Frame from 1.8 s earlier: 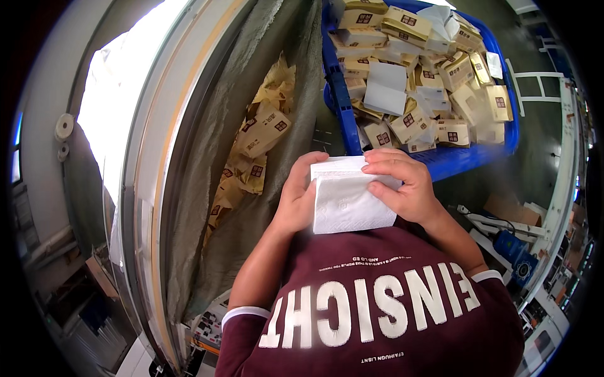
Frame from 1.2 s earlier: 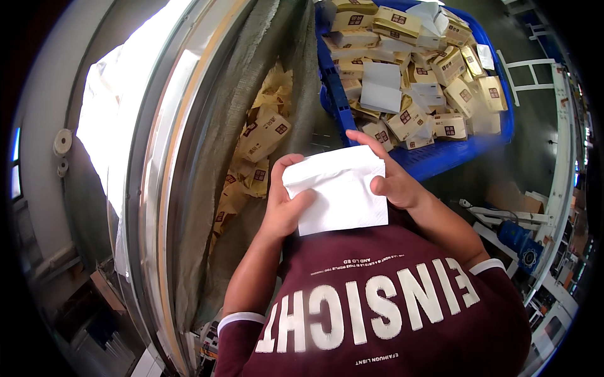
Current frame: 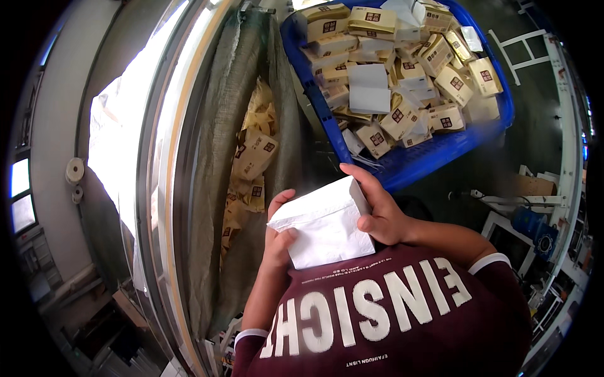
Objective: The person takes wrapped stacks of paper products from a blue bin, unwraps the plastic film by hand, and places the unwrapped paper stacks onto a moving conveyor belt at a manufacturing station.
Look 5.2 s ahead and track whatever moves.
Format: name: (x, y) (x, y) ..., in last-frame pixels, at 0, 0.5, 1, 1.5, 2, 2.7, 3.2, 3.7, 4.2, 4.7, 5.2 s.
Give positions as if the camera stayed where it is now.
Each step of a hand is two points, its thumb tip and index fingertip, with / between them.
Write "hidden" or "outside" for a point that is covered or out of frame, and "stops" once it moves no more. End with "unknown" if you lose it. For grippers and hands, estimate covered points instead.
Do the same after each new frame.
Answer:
white tissue stack: (323, 224) (109, 233) hidden hidden hidden hidden hidden hidden hidden hidden hidden
tissue stack from yellow pack: (399, 121) (399, 121) (393, 129) (366, 147) (372, 175) (289, 192) (365, 141) (291, 180) (323, 207) (324, 189) (325, 186)
yellow plastic wrapper: hidden hidden hidden hidden (358, 176) (270, 196) (250, 163) stops
loose white tissue sheets: (368, 89) (368, 89) (368, 89) (368, 89) (368, 89) (368, 89) (368, 89) (368, 89) (369, 101) (365, 108) (365, 106)
left hand: (295, 232)/(290, 191) (115, 267)/(120, 241) (133, 246)/(135, 247) (215, 203)/(214, 196) (361, 194)/(338, 141) (233, 195)/(241, 184) (262, 223)/(254, 208) (262, 199)/(267, 169) (303, 217)/(298, 200) (306, 198)/(299, 182) (305, 195)/(300, 179)
right hand: (354, 223)/(345, 171) (373, 168)/(360, 146) (394, 127)/(399, 107) (375, 147)/(380, 135) (380, 174)/(366, 143) (302, 200)/(309, 141) (393, 115)/(353, 106) (372, 99)/(366, 98) (379, 84)/(374, 84) (375, 97)/(376, 96) (375, 100)/(377, 99)

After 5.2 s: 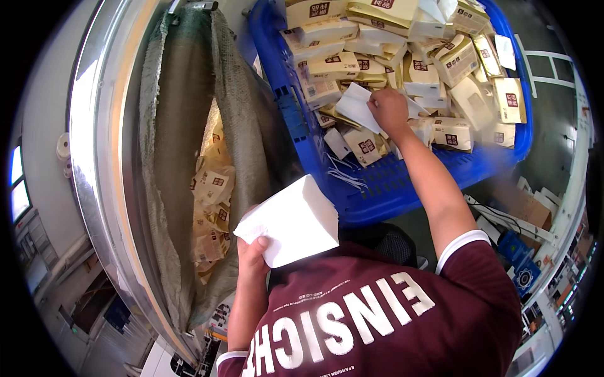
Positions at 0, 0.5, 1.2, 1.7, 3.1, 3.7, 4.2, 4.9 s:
tissue stack from yellow pack: (291, 222) (341, 185) (306, 231) (294, 258) (241, 306) (135, 263) hidden hidden
loose white tissue sheets: (359, 106) (352, 235) (311, 263) (303, 266) hidden hidden hidden hidden
tissue stack from yellow pack: (472, 102) (472, 102) (472, 102) (472, 102) (472, 102) (472, 102) (456, 112) (291, 256)
left hand: (265, 239)/(266, 207) (339, 189)/(337, 170) (300, 249)/(281, 195) (246, 238)/(271, 206) (172, 289)/(243, 246) (137, 274)/(143, 267) (157, 285)/(151, 276) (308, 268)/(282, 212)
right hand: (372, 102)/(374, 101) (392, 270)/(400, 275) (344, 266)/(340, 258) (321, 267)/(322, 255) (288, 335)/(265, 369) (450, 137)/(460, 122) (465, 126)/(457, 102) (295, 264)/(296, 211)

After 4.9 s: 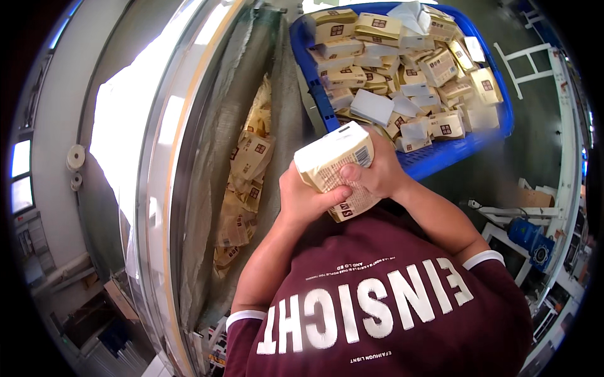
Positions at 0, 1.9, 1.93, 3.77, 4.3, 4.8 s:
tissue stack from yellow pack: (338, 170) (255, 195) (248, 199) hidden hidden hidden
tissue stack from yellow pack: (445, 125) (447, 123) (446, 123) (370, 172) (344, 119) (190, 206)
yellow plastic wrapper: hidden hidden hidden (357, 179) (347, 124) (301, 49)
left hand: (350, 189)/(325, 149) (212, 222)/(219, 200) (206, 225)/(212, 205) (349, 187)/(339, 145) (376, 191)/(379, 170) (182, 243)/(180, 197)
right hand: (343, 169)/(338, 139) (448, 133)/(454, 114) (449, 137)/(456, 118) (376, 137)/(343, 143) (338, 118)/(358, 93) (341, 45)/(339, 48)

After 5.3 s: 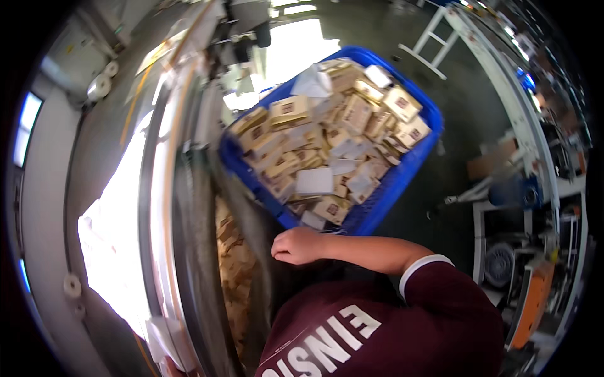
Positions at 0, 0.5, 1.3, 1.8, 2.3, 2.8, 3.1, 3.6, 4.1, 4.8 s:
tissue stack from yellow pack: (356, 113) (372, 121) (366, 215) (415, 259) (413, 224) (370, 238) (293, 261) (236, 311) (250, 308) (257, 282)
yellow plastic wrapper: hidden hidden hidden hidden hidden (367, 264) (334, 187) (263, 255) hidden hidden
left hand: (167, 357)/(175, 353) (143, 308)/(143, 311) (359, 198)/(353, 180) (405, 232)/(406, 222) (407, 218)/(409, 201) (365, 246)/(373, 209) (281, 269)/(276, 240) (234, 322)/(233, 308) (262, 322)/(244, 325) (259, 312)/(229, 309)
right hand: (283, 254)/(283, 253) (368, 130)/(372, 130) (372, 204)/(369, 187) (443, 278)/(429, 242) (435, 250)/(444, 214) (368, 225)/(369, 200) (361, 150)/(350, 152) (287, 282)/(285, 279) (326, 174)/(329, 171) (328, 184)/(330, 183)

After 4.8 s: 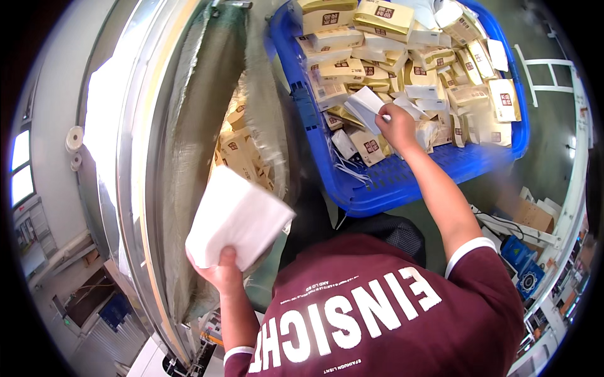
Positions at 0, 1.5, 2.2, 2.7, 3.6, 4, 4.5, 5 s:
tissue stack from yellow pack: (236, 220) (304, 244) (256, 254) (136, 252) hidden hidden hidden hidden
loose white tissue sheets: (368, 108) (299, 261) hidden hidden hidden hidden hidden hidden
tissue stack from yellow pack: hidden hidden hidden hidden (344, 171) (273, 203) (218, 207) (225, 214)
yellow plastic wrapper: hidden hidden hidden hidden (344, 171) (275, 209) (239, 223) (229, 227)
left hand: (230, 247)/(199, 227) (274, 250)/(271, 198) (190, 246)/(255, 210) (127, 271)/(133, 259) (330, 192)/(315, 143) (271, 206)/(257, 167) (230, 211)/(200, 192) (234, 202)/(207, 172)
right hand: (380, 115)/(382, 115) (349, 215)/(351, 155) (295, 292)/(268, 308) (417, 133)/(424, 115) (388, 185)/(388, 154) (313, 212)/(325, 210) (238, 241)/(266, 225) (248, 248)/(233, 216)

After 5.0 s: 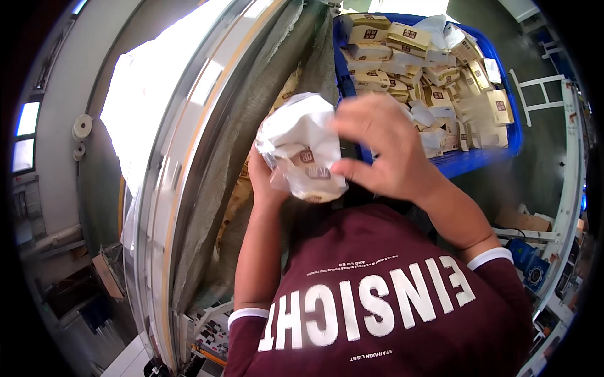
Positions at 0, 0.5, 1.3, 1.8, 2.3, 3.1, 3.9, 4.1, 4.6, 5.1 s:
tissue stack from yellow pack: (302, 146) (349, 157) (360, 191) (355, 187) (345, 178) (363, 163) (360, 189) (350, 179) (334, 158) (136, 208)
yellow plastic wrapper: (302, 160) (221, 174) hidden hidden hidden hidden hidden hidden hidden hidden
loose white tissue sheets: hidden hidden (398, 105) (391, 113) (400, 105) (372, 149) (362, 183) hidden hidden hidden
left hand: (301, 148)/(276, 120) (211, 173)/(203, 164) (348, 197)/(327, 166) (338, 187)/(318, 174) (321, 170)/(313, 153) (344, 177)/(338, 144) (341, 180)/(334, 149) (326, 173)/(323, 143) (250, 164)/(300, 159) (123, 234)/(132, 217)
right hand: (333, 168)/(337, 123) (377, 144)/(359, 133) (406, 140)/(399, 133) (401, 117)/(403, 117) (406, 116)/(410, 116) (400, 159)/(401, 143) (404, 151)/(399, 113) (414, 157)/(379, 131) (364, 184)/(371, 155) (535, 331)/(503, 360)

